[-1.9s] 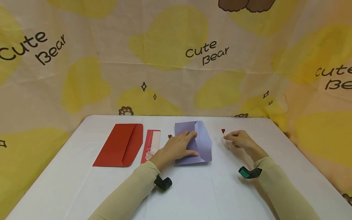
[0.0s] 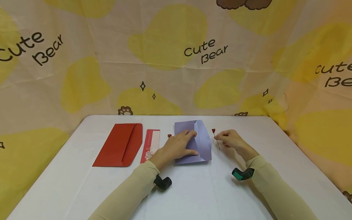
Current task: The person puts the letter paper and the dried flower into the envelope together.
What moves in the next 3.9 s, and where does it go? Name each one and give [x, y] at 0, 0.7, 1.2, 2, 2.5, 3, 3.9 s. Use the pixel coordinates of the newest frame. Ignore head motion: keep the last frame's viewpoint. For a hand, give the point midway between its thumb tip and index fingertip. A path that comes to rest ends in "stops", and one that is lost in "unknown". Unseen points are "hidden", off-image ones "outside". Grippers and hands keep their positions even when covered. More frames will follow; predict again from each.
dried red flower: [216, 137] [210, 137] [206, 136] [200, 136] [198, 135] [196, 137] hidden
right hand: [213, 139] [207, 138] [203, 138] [198, 138] [196, 139] stops

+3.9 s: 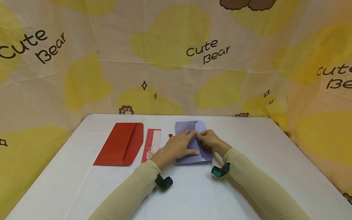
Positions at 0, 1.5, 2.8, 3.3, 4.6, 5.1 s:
right hand: [195, 140] [199, 138] [203, 136] stops

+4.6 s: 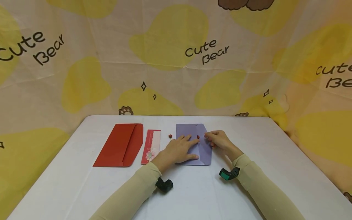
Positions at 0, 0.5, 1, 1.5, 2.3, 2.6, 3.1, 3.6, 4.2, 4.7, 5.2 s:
right hand: [203, 136] [204, 135] [204, 134] [204, 134] [202, 133] [200, 133] [194, 134] [188, 137] [178, 140] [171, 143] [164, 144]

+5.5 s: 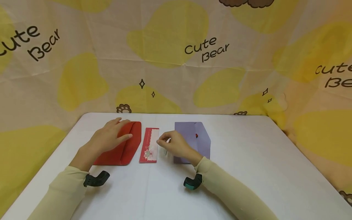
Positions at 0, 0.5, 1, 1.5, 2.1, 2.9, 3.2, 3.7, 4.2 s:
left hand: [128, 129] [124, 131] [123, 134] [124, 136] [127, 143] [127, 148] [127, 149] [125, 147] [125, 147]
right hand: [156, 143] [145, 144] [138, 146] [134, 147] [135, 145] [133, 152] stops

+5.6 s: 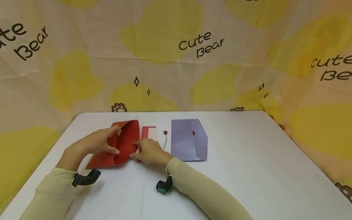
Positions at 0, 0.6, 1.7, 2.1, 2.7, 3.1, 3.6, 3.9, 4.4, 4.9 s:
right hand: [129, 149] [131, 146] [148, 133] [148, 136] [146, 150] stops

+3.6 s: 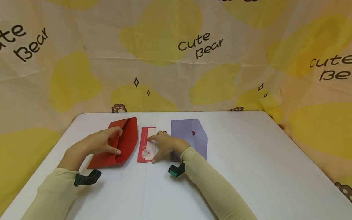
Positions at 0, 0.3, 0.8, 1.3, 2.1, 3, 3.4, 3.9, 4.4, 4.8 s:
pink floral letter paper: [147, 144] [147, 144] [147, 144] [147, 144] [147, 142] [151, 140] [152, 140] [151, 138] [151, 134] [148, 129]
right hand: [147, 151] [147, 151] [147, 150] [147, 151] [146, 152] [152, 139] [151, 137] [150, 136] [151, 130] [149, 127]

